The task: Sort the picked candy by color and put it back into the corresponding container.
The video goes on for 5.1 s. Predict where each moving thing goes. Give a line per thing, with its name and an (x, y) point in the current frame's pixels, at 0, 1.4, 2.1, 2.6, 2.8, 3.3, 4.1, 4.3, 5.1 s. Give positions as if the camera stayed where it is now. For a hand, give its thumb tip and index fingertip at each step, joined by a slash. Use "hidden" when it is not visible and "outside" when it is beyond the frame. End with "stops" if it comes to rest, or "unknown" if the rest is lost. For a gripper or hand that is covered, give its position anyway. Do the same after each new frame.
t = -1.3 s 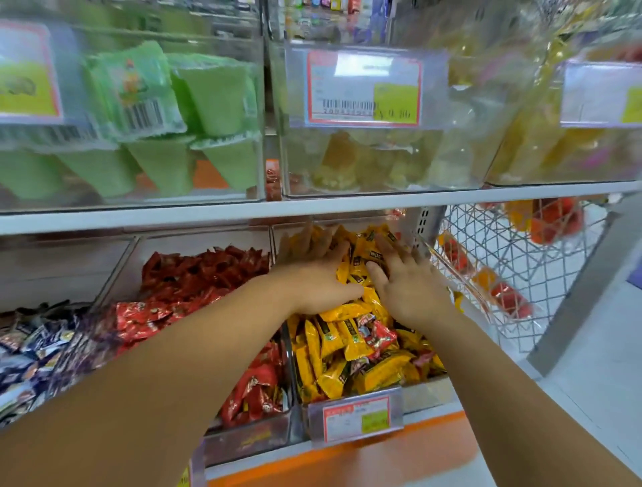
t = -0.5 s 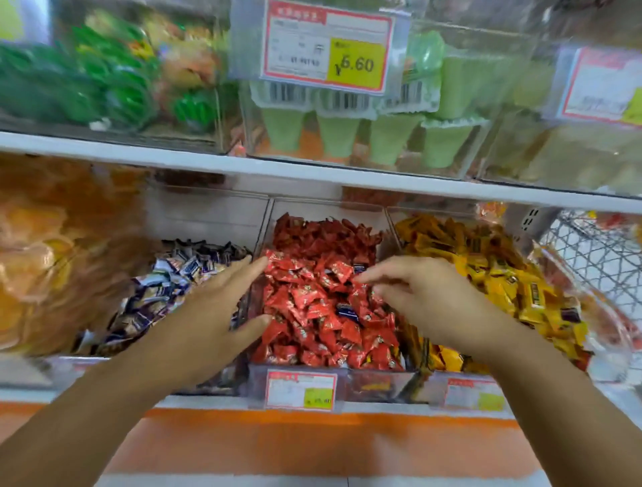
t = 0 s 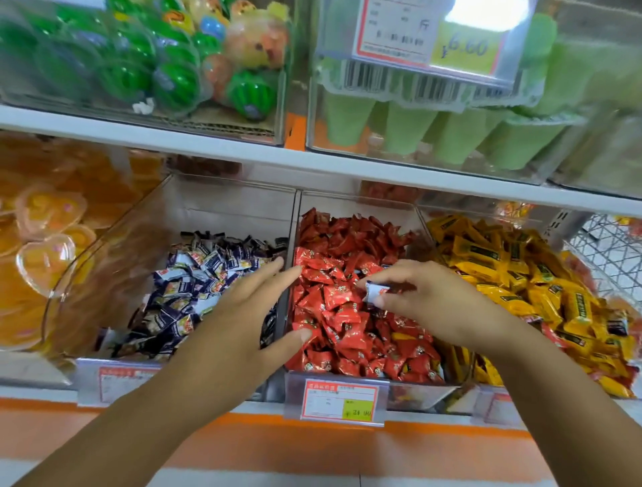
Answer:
blue and white wrapped candy: (376, 294) (245, 255) (236, 266) (235, 264) (230, 263) (247, 277) hidden hidden hidden
blue and white wrapped candy: hidden hidden (363, 272) (374, 248) (327, 268) (328, 264) hidden hidden hidden
left hand: (318, 330)/(313, 257) (265, 255)/(274, 267) (257, 253)/(264, 275) (255, 255)/(264, 260) (251, 250)/(260, 277) (280, 268)/(272, 281) (252, 264)/(253, 234) (305, 293)/(294, 242) (309, 301)/(294, 236)
right hand: (367, 297)/(356, 289) (350, 249)/(355, 231) (357, 328)/(355, 256) (372, 257)/(362, 235) (309, 277)/(305, 264) (298, 274)/(307, 260) (291, 325)/(287, 277) (327, 313)/(324, 270) (327, 269)/(321, 276)

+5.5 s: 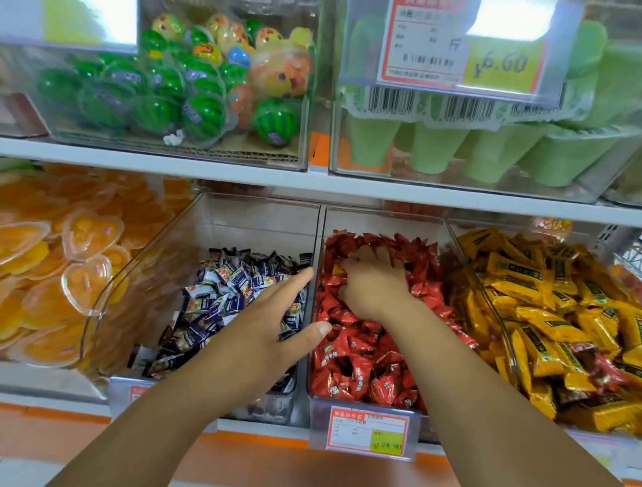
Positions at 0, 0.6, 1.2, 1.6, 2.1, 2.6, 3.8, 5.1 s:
yellow wrapped candy: (338, 270) (322, 285) (244, 275) (224, 283) (249, 313) (265, 306) (245, 328) (268, 325)
left hand: (332, 327)/(321, 258) (350, 296)/(346, 254) (271, 273)/(262, 285) (253, 276)/(249, 287) (293, 305)/(285, 327) (307, 306)/(309, 301) (303, 337)/(305, 316) (319, 348)/(306, 304)
right hand: (347, 286)/(342, 263) (332, 289)/(323, 274) (352, 300)/(346, 287) (362, 259)/(353, 252) (378, 257)/(376, 235) (385, 249)/(376, 241) (367, 240)/(362, 221) (371, 270)/(372, 233)

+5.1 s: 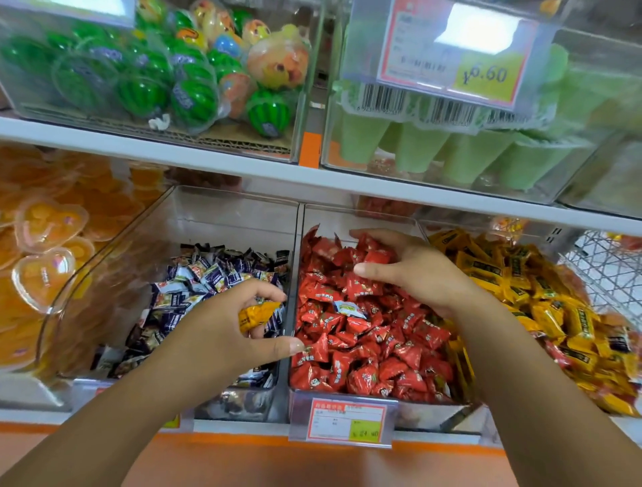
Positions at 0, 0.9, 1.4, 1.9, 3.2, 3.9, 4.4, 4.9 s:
yellow wrapped candy: (259, 315) (258, 319) (258, 318) (258, 316) (254, 326) stops
blue and white wrapped candy: (349, 309) (338, 243) hidden hidden hidden hidden hidden hidden
left hand: (304, 341)/(289, 298) (305, 343)/(290, 303) (305, 344)/(290, 303) (302, 347)/(292, 301) (299, 343)/(288, 312) (300, 346)/(290, 308) (302, 348)/(290, 314) (301, 347)/(289, 315)
right hand: (352, 266)/(353, 230) (334, 248)/(326, 230) (308, 301)/(325, 257) (365, 299)/(342, 266) (300, 316)/(297, 276) (345, 275)/(348, 251) (322, 306)/(298, 291) (326, 286)/(320, 268)

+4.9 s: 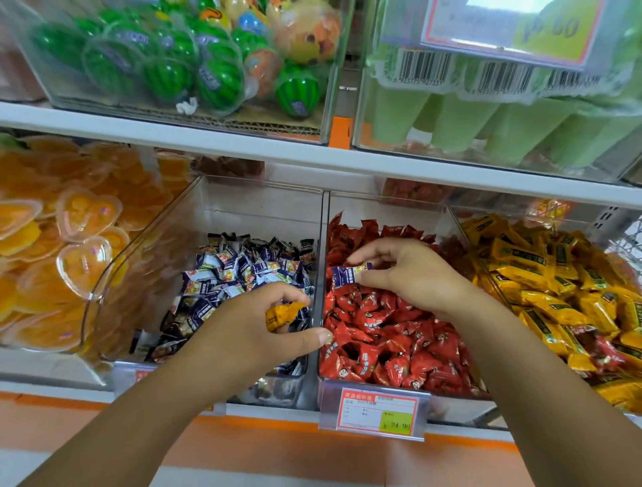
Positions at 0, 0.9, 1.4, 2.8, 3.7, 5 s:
left hand: (330, 337)/(317, 304) (339, 328)/(323, 260) (335, 330)/(325, 267) (336, 333)/(325, 282) stops
right hand: (353, 276)/(346, 257) (362, 287)/(360, 252) (344, 343)/(323, 309) (356, 312)/(323, 285) (385, 266)/(396, 250) (370, 297)/(357, 282)

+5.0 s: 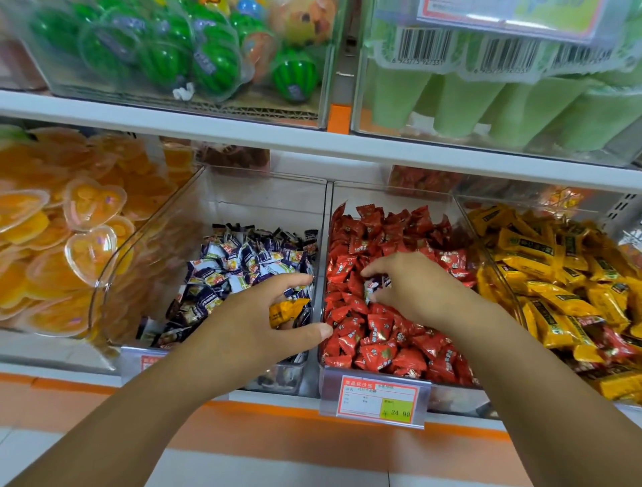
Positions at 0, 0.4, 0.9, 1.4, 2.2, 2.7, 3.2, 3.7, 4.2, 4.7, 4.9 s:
blue and white wrapped candy: (374, 288) (365, 270) hidden hidden hidden hidden hidden hidden hidden hidden hidden
blue and white wrapped candy: hidden hidden hidden hidden hidden hidden (350, 317) (349, 314) (339, 274) hidden hidden
blue and white wrapped candy: hidden hidden hidden hidden hidden hidden (339, 263) (339, 263) (344, 243) (350, 223) hidden
left hand: (332, 331)/(323, 268) (331, 329)/(321, 269) (333, 330)/(322, 277) (337, 331)/(325, 272) (344, 340)/(322, 256) (338, 342)/(320, 258) stops
right hand: (373, 287)/(359, 272) (367, 275)/(365, 270) (328, 216)/(322, 183) (416, 296)/(399, 274) (329, 365)/(322, 300) (347, 299)/(335, 274) (388, 246)/(381, 234) (344, 318)/(338, 307) (343, 279)/(335, 271) (339, 231)/(345, 221) (322, 238)/(318, 202)

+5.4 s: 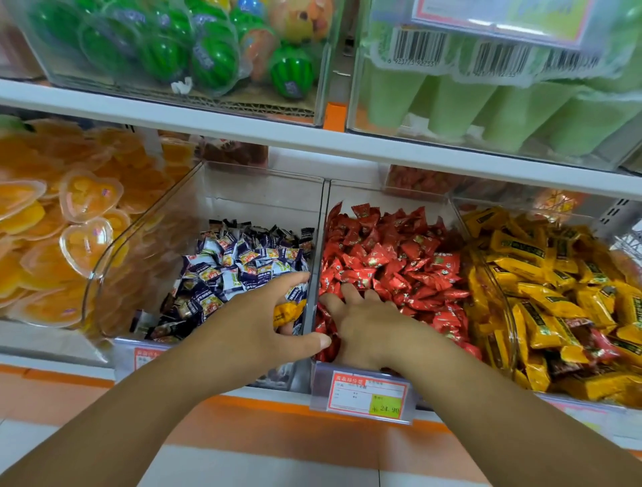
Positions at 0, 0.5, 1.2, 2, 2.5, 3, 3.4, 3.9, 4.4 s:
blue and white wrapped candy: hidden hidden (390, 282) (350, 322) (359, 308) (369, 291) (359, 274) (367, 283) (374, 308)
blue and white wrapped candy: hidden hidden (343, 321) (334, 327) (338, 331) (341, 304) (330, 313) (338, 323) (345, 332)
right hand: (326, 363)/(319, 296) (342, 311)/(334, 289) (413, 245)/(402, 243) (340, 340)/(325, 309) (333, 339)/(325, 313) (342, 310)/(338, 292) (353, 297)/(343, 273) (353, 301)/(356, 287) (346, 323)/(348, 313)

